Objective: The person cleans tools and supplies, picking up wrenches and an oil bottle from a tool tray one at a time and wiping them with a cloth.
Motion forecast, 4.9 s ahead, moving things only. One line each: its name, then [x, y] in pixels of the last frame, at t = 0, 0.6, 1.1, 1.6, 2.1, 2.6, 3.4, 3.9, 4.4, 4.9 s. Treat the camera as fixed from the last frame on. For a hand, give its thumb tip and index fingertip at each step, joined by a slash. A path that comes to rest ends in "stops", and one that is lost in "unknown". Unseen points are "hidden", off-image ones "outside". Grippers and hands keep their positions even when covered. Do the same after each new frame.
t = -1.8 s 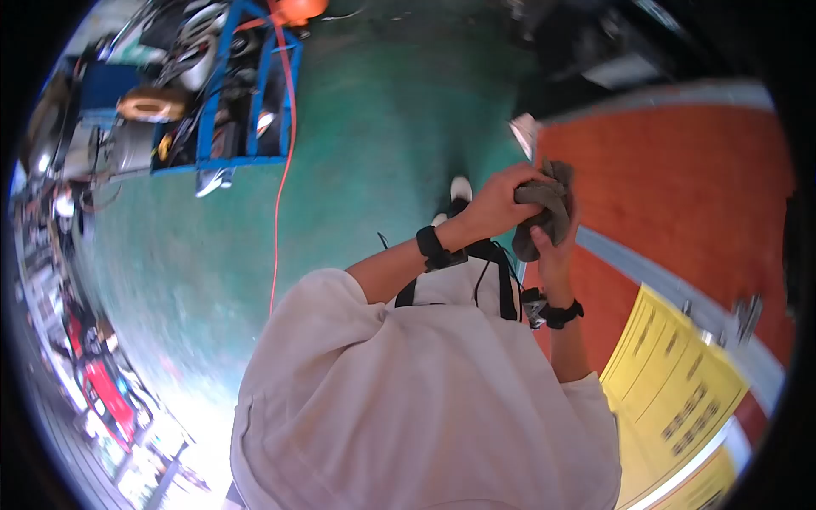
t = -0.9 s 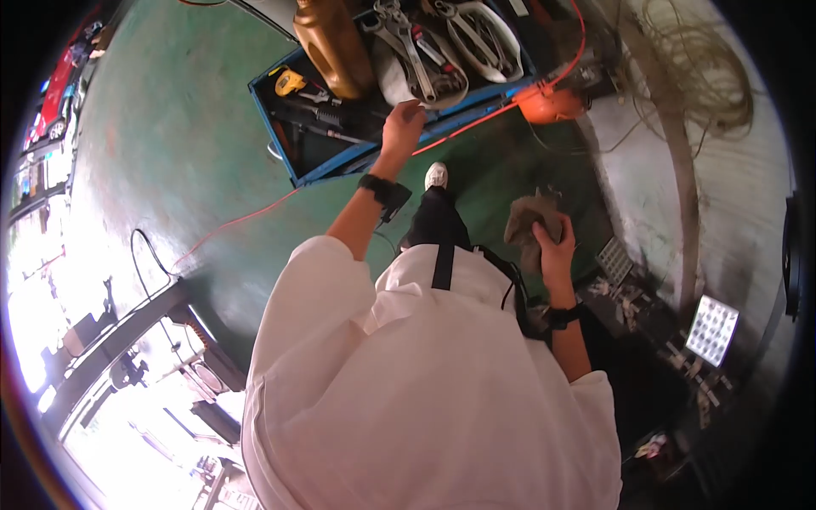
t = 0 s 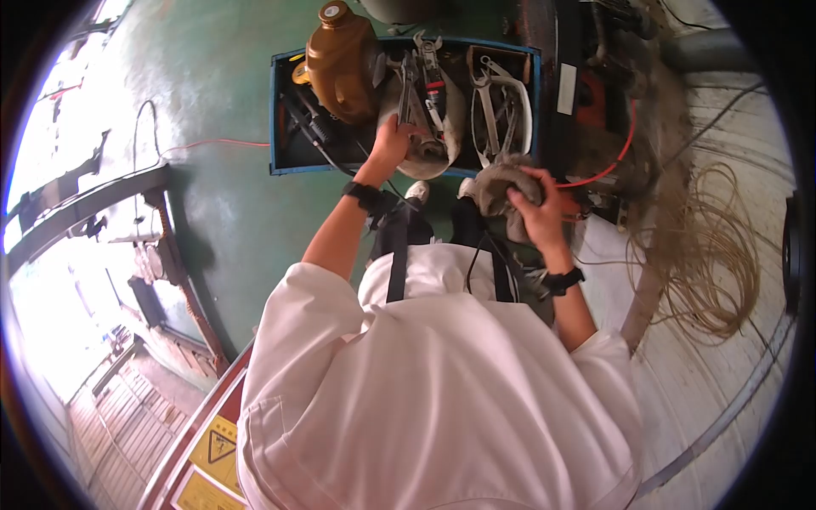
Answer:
grey-brown cloth: [507, 191] [463, 161] [466, 157] [458, 161] [430, 197] [440, 103] [470, 148] [428, 169] [408, 221] [449, 180]
silver adjustable wrench: [407, 102] [453, 208] [462, 211] [450, 211] [429, 166] [421, 202] [428, 163] [418, 200] [401, 152] [422, 218]
left hand: [409, 126]/[408, 121] [463, 243]/[452, 222] [467, 259]/[457, 239] [461, 249]/[446, 234] [441, 241]/[428, 222] [423, 266]/[414, 249] [438, 231]/[431, 217] [421, 246]/[447, 211] [441, 289]/[438, 265] [453, 293]/[451, 267]
right hand: [512, 190]/[521, 172] [473, 185]/[461, 146] [478, 172]/[480, 142] [468, 167]/[474, 140] [441, 198]/[441, 168] [445, 106]/[450, 83] [464, 150]/[465, 118] [432, 181]/[437, 143] [421, 223]/[424, 178] [438, 199]/[430, 169]

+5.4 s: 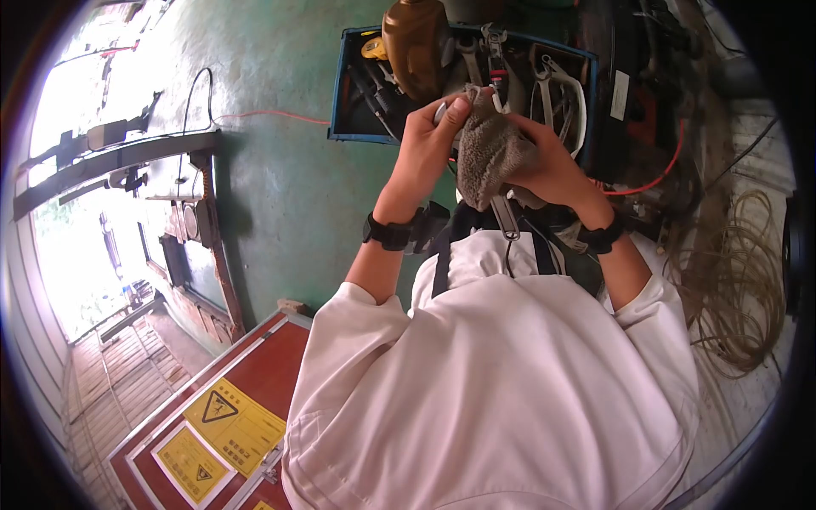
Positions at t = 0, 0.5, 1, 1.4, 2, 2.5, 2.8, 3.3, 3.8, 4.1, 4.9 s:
grey-brown cloth: [490, 150] [511, 166] [488, 182] [483, 171] [479, 167] [547, 194] [558, 211] [559, 210] [565, 218] [572, 210] [599, 134]
silver adjustable wrench: [497, 201] [438, 130] [432, 149] [415, 134] [417, 143] [459, 102] [479, 88] stops
large dark open-end wrench: [473, 66] [473, 66] [473, 66] [473, 66] [473, 66] [473, 66] [473, 66] [480, 82] [485, 97] [498, 93] [541, 56]
left hand: [463, 103]/[481, 97] [351, 102]/[368, 80] [368, 112]/[379, 94] [346, 108]/[356, 80] [365, 123]/[385, 118] [441, 77]/[441, 74] [473, 72]/[454, 60] [499, 55]/[467, 27] [496, 49]/[469, 31] [508, 51]/[484, 26] [423, 13]/outside
right hand: [498, 176]/[487, 127] [514, 178]/[520, 133] [501, 203]/[493, 165] [485, 185]/[480, 159] [480, 182]/[485, 155] [547, 199]/[555, 182] [556, 218]/[567, 203] [556, 216]/[567, 204] [562, 224]/[569, 217] [568, 218]/[577, 211] [616, 140]/[591, 120]

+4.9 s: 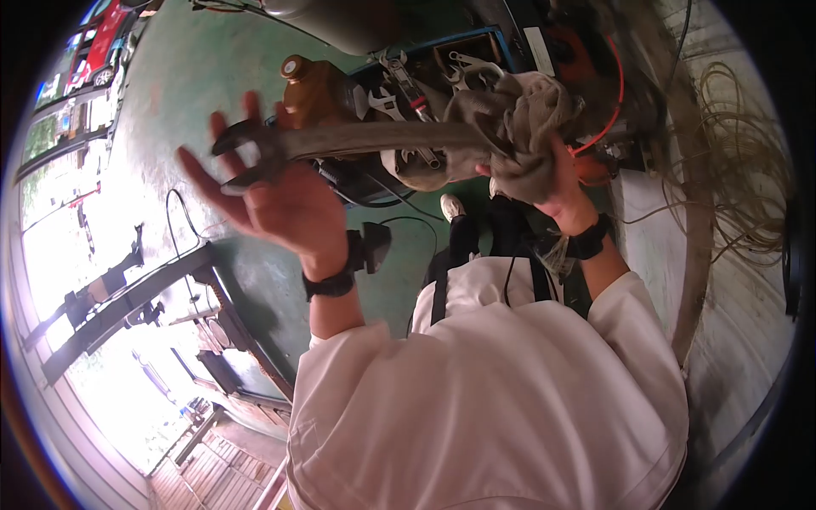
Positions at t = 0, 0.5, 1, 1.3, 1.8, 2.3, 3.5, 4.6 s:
grey-brown cloth: [520, 127] [514, 155] [543, 113] [517, 82] [390, 221] [424, 74] [446, 131] [459, 152]
large dark open-end wrench: [376, 138] [373, 200] [430, 183] [456, 192] [433, 158] [433, 191] [422, 200] [421, 206]
left hand: [243, 189]/[176, 151] [269, 241]/[297, 160] [287, 232]/[345, 212] [388, 241]/[423, 244] [434, 260]/[433, 238] [421, 276]/[420, 272] [414, 285]/[414, 283] [400, 283]/[417, 238]
right hand: [540, 124]/[505, 117] [523, 165]/[501, 140] [565, 126]/[539, 106] [524, 87]/[509, 61] [408, 245]/[376, 209] [443, 94]/[443, 54] [458, 141]/[444, 86] [424, 185]/[436, 134]

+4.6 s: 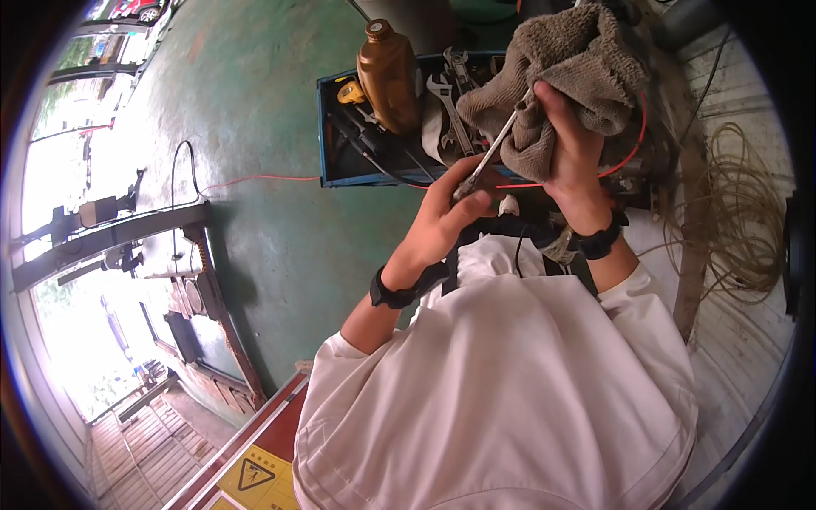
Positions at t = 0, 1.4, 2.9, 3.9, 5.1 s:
grey-brown cloth: [565, 79] [482, 199] [504, 165] [597, 155] [625, 182]
large dark open-end wrench: [498, 140] [495, 114] [402, 163] [431, 117] [462, 110]
left hand: [483, 184]/[496, 160] [454, 241]/[461, 203] [290, 143]/[321, 174] [430, 86]/[431, 97] [523, 112]/[510, 108]
right hand: [541, 90]/[548, 69] [488, 203]/[486, 176] [502, 183]/[496, 140] [595, 150]/[604, 142] [624, 185]/[625, 181]

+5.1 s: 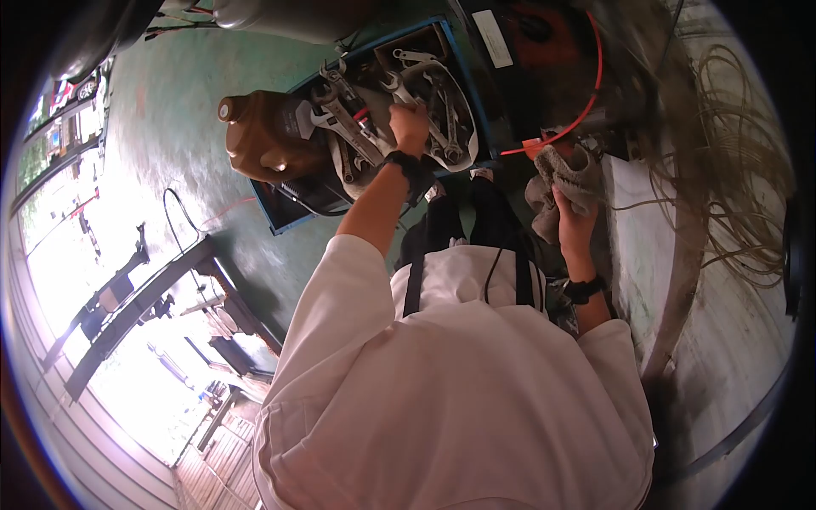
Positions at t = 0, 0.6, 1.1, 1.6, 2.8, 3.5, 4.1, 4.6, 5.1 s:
grey-brown cloth: [561, 182] [553, 174] [430, 188] [492, 111] [500, 100] [437, 218] [441, 190] [385, 252] [455, 211]
slim silver open-end wrench: [422, 119] [387, 119] [411, 154] [440, 199] [403, 239] [380, 297] [397, 262] [420, 211] [411, 279]
left hand: [424, 108]/[408, 109] [390, 108]/[384, 91] [428, 231]/[431, 206] [428, 239]/[425, 229] [378, 276]/[402, 240] [403, 316]/[399, 263] [412, 299]/[408, 253] [406, 280]/[408, 270] [418, 284]/[415, 262]
right hand: [558, 189]/[563, 178] [549, 179]/[557, 161] [412, 232]/[427, 179] [490, 110]/[499, 76] [490, 101]/[492, 77] [434, 216]/[409, 196] [431, 201]/[414, 174] [391, 270]/[368, 233] [453, 202]/[431, 179]

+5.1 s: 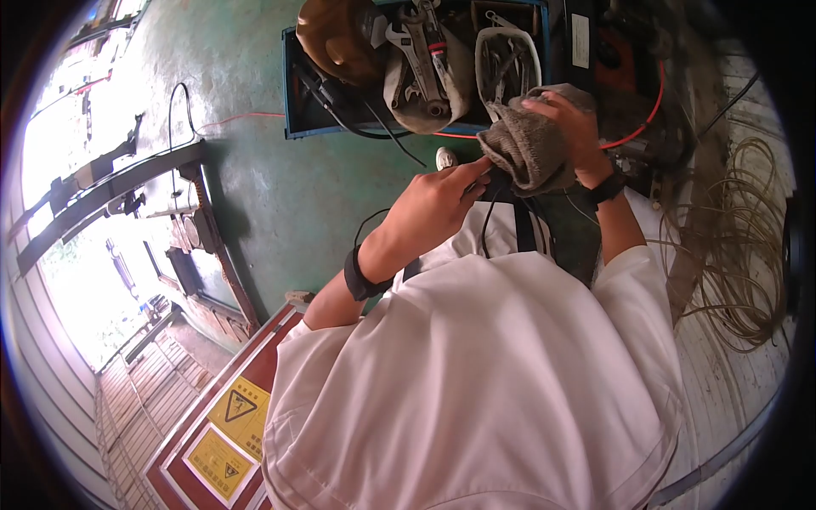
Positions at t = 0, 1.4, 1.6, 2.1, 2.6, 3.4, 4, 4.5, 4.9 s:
grey-brown cloth: [533, 140] [570, 121] [580, 123] [709, 148] [643, 185] [554, 184] [545, 158] [534, 156] [527, 147]
slim silver open-end wrench: [491, 172] [506, 153] [508, 154] [432, 143] [514, 92] [494, 77] stops
left hand: [483, 189]/[490, 164] [493, 169]/[487, 115] [483, 175]/[483, 123] [417, 173]/[413, 165] [517, 118]/[508, 112] [438, 1]/outside outside [237, 2]/outside outside
right hand: [531, 133]/[526, 101] [603, 103]/[557, 74] [624, 102]/[587, 66] [742, 157]/[725, 131] [655, 180]/[637, 165] [553, 183]/[572, 178] [538, 160]/[555, 157] [530, 153]/[544, 148] [521, 144]/[536, 137]

